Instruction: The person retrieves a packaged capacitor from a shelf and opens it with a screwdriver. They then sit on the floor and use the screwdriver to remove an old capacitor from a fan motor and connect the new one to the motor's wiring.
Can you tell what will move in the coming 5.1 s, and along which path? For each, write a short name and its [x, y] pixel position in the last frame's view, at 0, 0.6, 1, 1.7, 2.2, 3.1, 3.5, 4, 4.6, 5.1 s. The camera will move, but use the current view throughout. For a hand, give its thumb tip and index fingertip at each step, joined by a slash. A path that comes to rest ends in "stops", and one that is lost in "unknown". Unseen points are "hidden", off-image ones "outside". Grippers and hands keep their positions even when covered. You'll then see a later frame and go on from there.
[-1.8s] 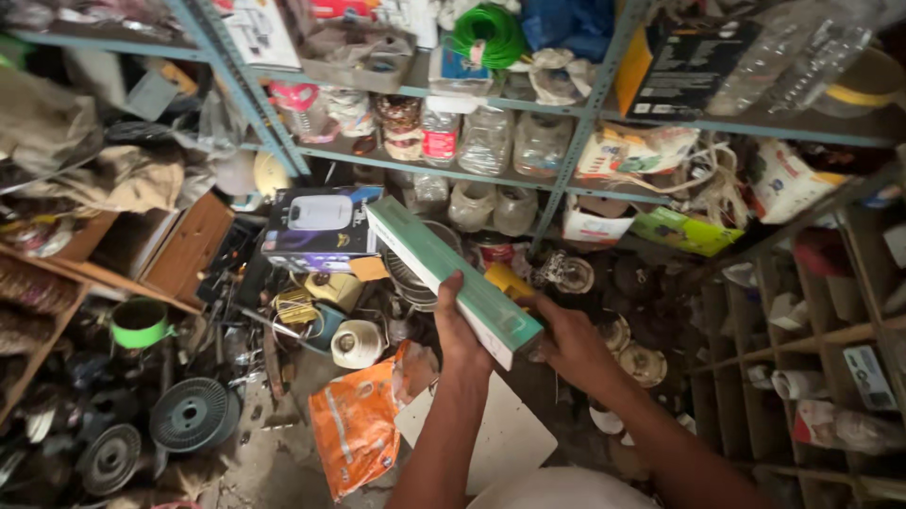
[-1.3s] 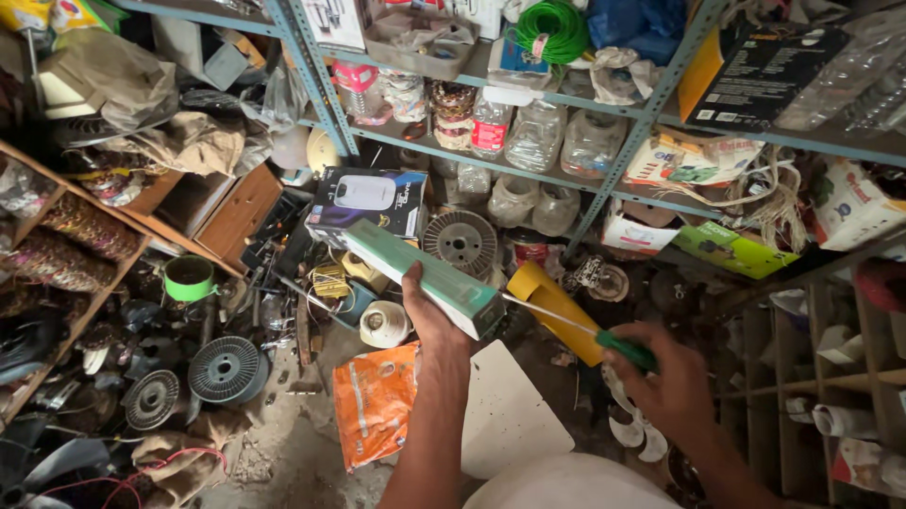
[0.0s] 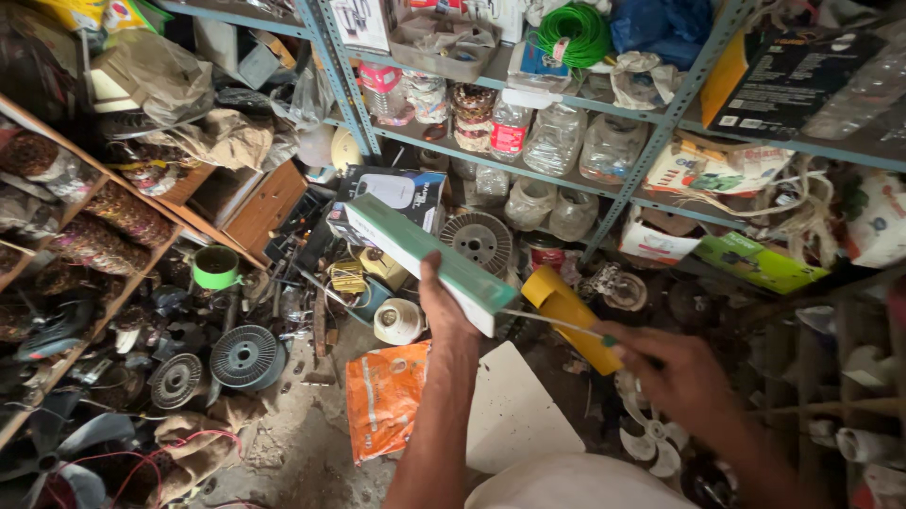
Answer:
long green and white cardboard box: [429, 262] [439, 267] [449, 264] [437, 271] [419, 299] [330, 336] [262, 385] [159, 445] [113, 508] outside
green-handled screwdriver: [592, 332] [602, 318] [563, 251] [573, 266] [539, 385] [387, 412] [324, 423] [242, 459] [146, 480] outside
left hand: [435, 257]/[453, 255] [447, 259]/[463, 256] [459, 261]/[470, 258] [438, 264]/[453, 256] [420, 287]/[432, 278] [306, 335]/[335, 324] [226, 392]/[258, 369] [110, 459]/[155, 426] outside/[78, 499] outside
right hand: [620, 350]/[603, 321] [612, 329]/[603, 301] [547, 213]/[547, 196] [590, 231]/[593, 216] [552, 455]/[549, 447] [388, 445]/[386, 425] [298, 430]/[307, 404] [224, 465]/[195, 451] [155, 474]/[92, 487] outside

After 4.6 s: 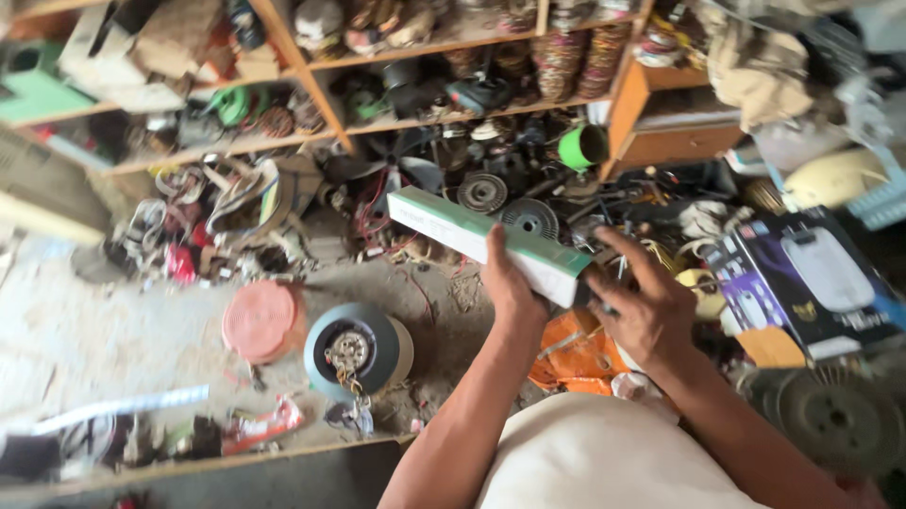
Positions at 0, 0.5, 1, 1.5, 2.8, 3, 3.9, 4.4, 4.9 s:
long green and white cardboard box: [487, 245] [408, 260] [304, 259] [233, 273] [167, 417] [156, 404] [284, 410] stops
green-handled screwdriver: [600, 304] [514, 251] [392, 233] [274, 205] [135, 145] [103, 159] [7, 360] [82, 360] [112, 390]
teal and clear plastic wrapper: hidden hidden hidden hidden [126, 224] [97, 234] [44, 388] [123, 366] [152, 383]
left hand: [495, 231]/[507, 231] [416, 244]/[429, 242] [298, 236]/[315, 234] [226, 257]/[248, 255] [141, 406]/[165, 406] [142, 376]/[174, 390] [235, 307]/[259, 324] [203, 296]/[208, 318] [275, 276]/[298, 280]
right hand: [596, 300]/[583, 270] [506, 258]/[496, 242] [387, 239]/[364, 221] [266, 222]/[250, 214] [113, 156]/[125, 170] [81, 167]/[99, 178] [6, 361]/[27, 357] [83, 355]/[95, 359] [118, 379]/[126, 390]

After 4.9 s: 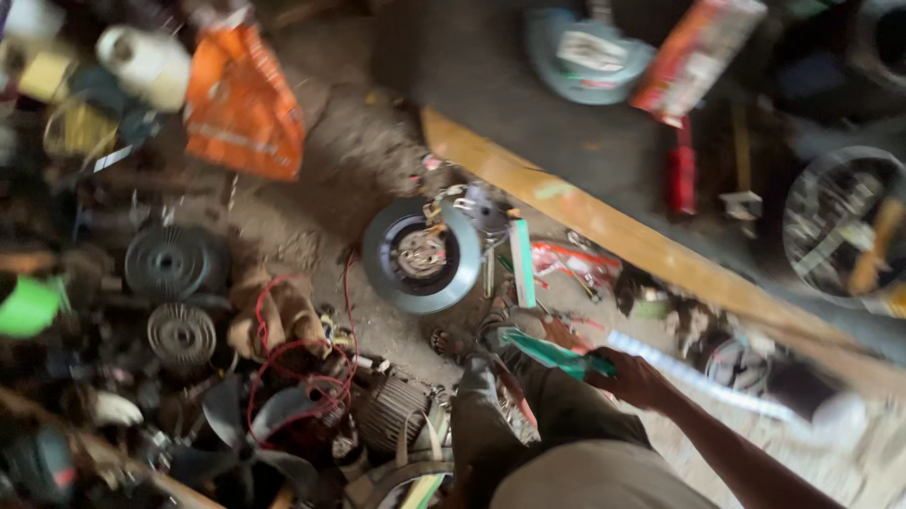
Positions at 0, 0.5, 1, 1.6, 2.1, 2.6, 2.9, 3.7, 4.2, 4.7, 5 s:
green-handled screwdriver: [600, 366] [450, 400] hidden hidden [30, 340] [133, 345] [146, 355] [98, 313] [89, 254] [37, 370] outside
teal and clear plastic wrapper: [552, 353] [386, 411] [220, 499] outside outside outside outside outside outside outside outside
round blue-grey and white water heater: [422, 256] [422, 256] [422, 256] [422, 256] [210, 301] [205, 319] [180, 330] [51, 348] outside outside outside
left hand: [358, 429]/[345, 411] [210, 467]/[203, 454] [151, 505]/[151, 484] [31, 479]/[32, 445] outside outside outside outside outside outside outside
right hand: [585, 377]/[588, 359] [445, 384]/[429, 355] [295, 371]/[281, 353] [77, 373]/[67, 364] [32, 471]/outside [141, 461]/[58, 435] [146, 458]/[65, 434] [115, 418]/[20, 410] [97, 342]/[30, 350] [16, 439]/[39, 437] outside

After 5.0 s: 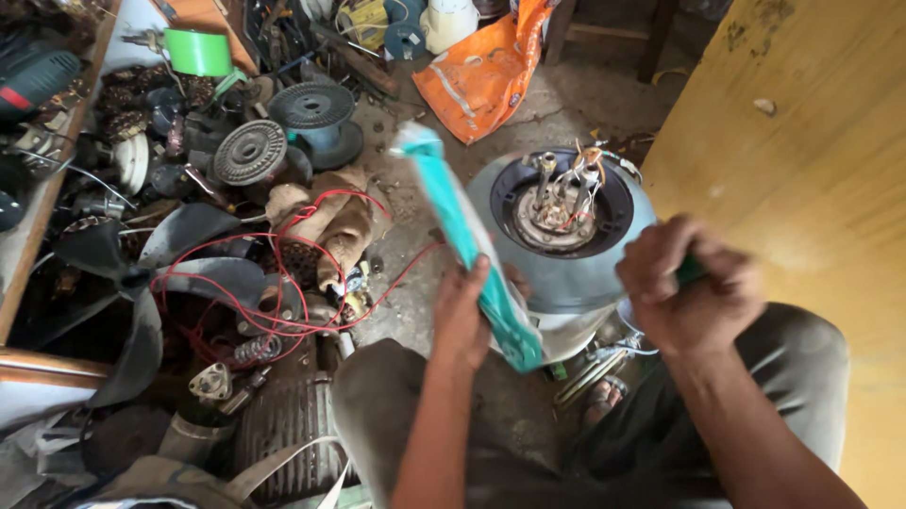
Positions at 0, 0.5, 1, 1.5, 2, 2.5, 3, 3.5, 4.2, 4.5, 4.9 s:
green-handled screwdriver: [679, 276] [698, 294] [676, 358] [708, 391] [757, 288] [742, 267] [769, 291] [857, 239] [726, 331] [748, 230] [735, 248]
teal and clear plastic wrapper: [470, 247] [553, 315] [572, 382] [606, 412] [636, 408] [645, 403] [637, 410] [612, 383] [583, 406] [605, 371] [592, 348]
black-headed thermostat with brass rod: hidden hidden [577, 371] [618, 397] [647, 407] [642, 403] [629, 407] [585, 431] [581, 416] [594, 380] [588, 351]
left hand: [485, 259]/[492, 241] [545, 329]/[559, 316] [593, 411]/[611, 354] [622, 451]/[639, 405] [634, 458]/[648, 411] [609, 447]/[637, 447] [600, 457]/[602, 470] [547, 480]/[548, 477] [579, 446]/[596, 443] [571, 482]/[570, 437] [468, 412]/[501, 430]
right hand: [713, 249]/[667, 282] [741, 276]/[691, 305] [817, 354]/[752, 393] [784, 412]/[754, 442] [749, 294]/[715, 306] [744, 240]/[711, 270] [740, 296]/[703, 316] [846, 234]/[819, 242] [638, 360]/[596, 348] [640, 289]/[629, 274] [686, 274]/[669, 255]

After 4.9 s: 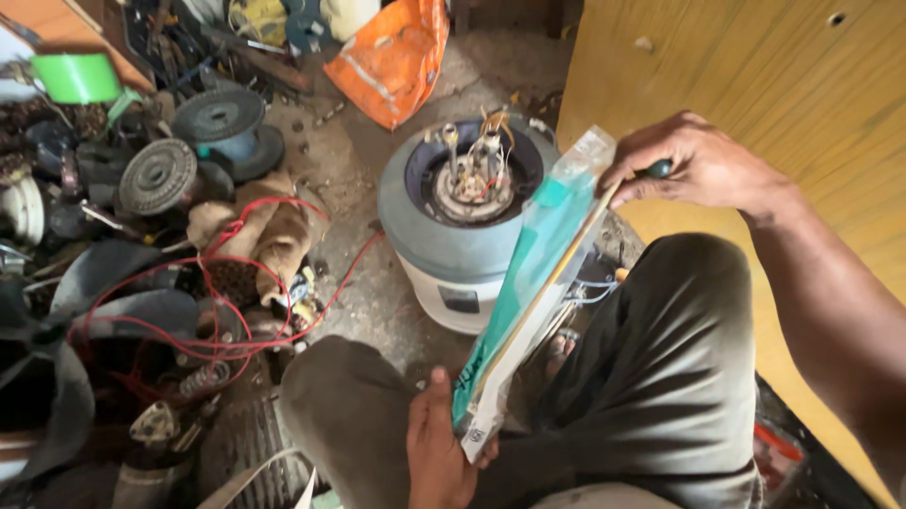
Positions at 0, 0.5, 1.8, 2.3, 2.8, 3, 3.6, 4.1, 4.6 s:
green-handled screwdriver: [657, 170] [689, 178] [773, 192] [831, 164] [701, 174] [705, 155] [642, 139] [555, 241] [521, 254]
teal and clear plastic wrapper: [527, 290] [520, 265] [557, 223] [226, 297] [286, 299] stops
black-headed thermostat with brass rod: [539, 297] [540, 274] [568, 257] [596, 173] [543, 190] [526, 206] [487, 231] [440, 292] [441, 283]
left hand: [437, 377]/[473, 389] [392, 350]/[423, 336] [401, 306]/[419, 310] [254, 328]/[185, 327] [553, 199]/[434, 108] [573, 209]/[453, 102] [516, 242]/[417, 153] [484, 283]/[422, 228] [474, 267]/[429, 224]
right hand: [616, 204]/[599, 189] [637, 202]/[619, 183] [687, 216]/[670, 194] [824, 144]/[812, 136] [676, 155]/[662, 138] [657, 132]/[646, 109] [662, 73]/[614, 90] [586, 257]/[605, 216] [553, 265]/[567, 227]

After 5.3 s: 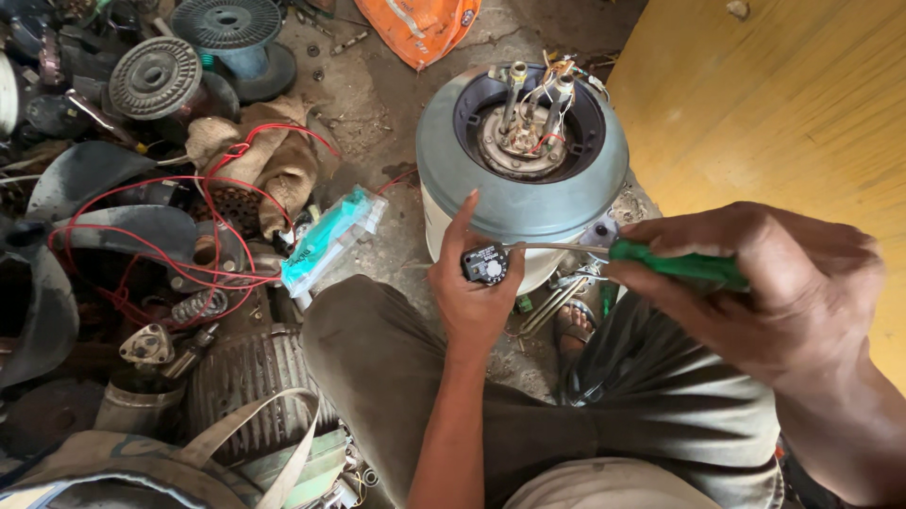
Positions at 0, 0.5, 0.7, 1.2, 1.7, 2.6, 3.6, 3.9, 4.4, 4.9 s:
green-handled screwdriver: [623, 252] [597, 235] [598, 238] [586, 237] [560, 218] [564, 224] [588, 223] [588, 219] [597, 241] [585, 246]
black-headed thermostat with brass rod: [484, 264] [473, 263] [468, 263] [460, 261] [462, 258] [474, 257] stops
left hand: [521, 249]/[476, 192] [514, 247]/[455, 192] [505, 246]/[453, 195] [488, 242]/[452, 197] [486, 242]/[447, 197] [498, 234]/[456, 191] [501, 233]/[457, 189] [501, 237]/[457, 192] [508, 233]/[462, 191] [508, 232]/[467, 187]
right hand: [615, 263]/[670, 240] [595, 256]/[615, 222] [605, 261]/[622, 227] [599, 263]/[593, 225] [599, 247]/[571, 204] [597, 258]/[584, 229] [603, 242]/[611, 207] [608, 233]/[622, 203] [616, 261]/[643, 223] [617, 267]/[636, 250]

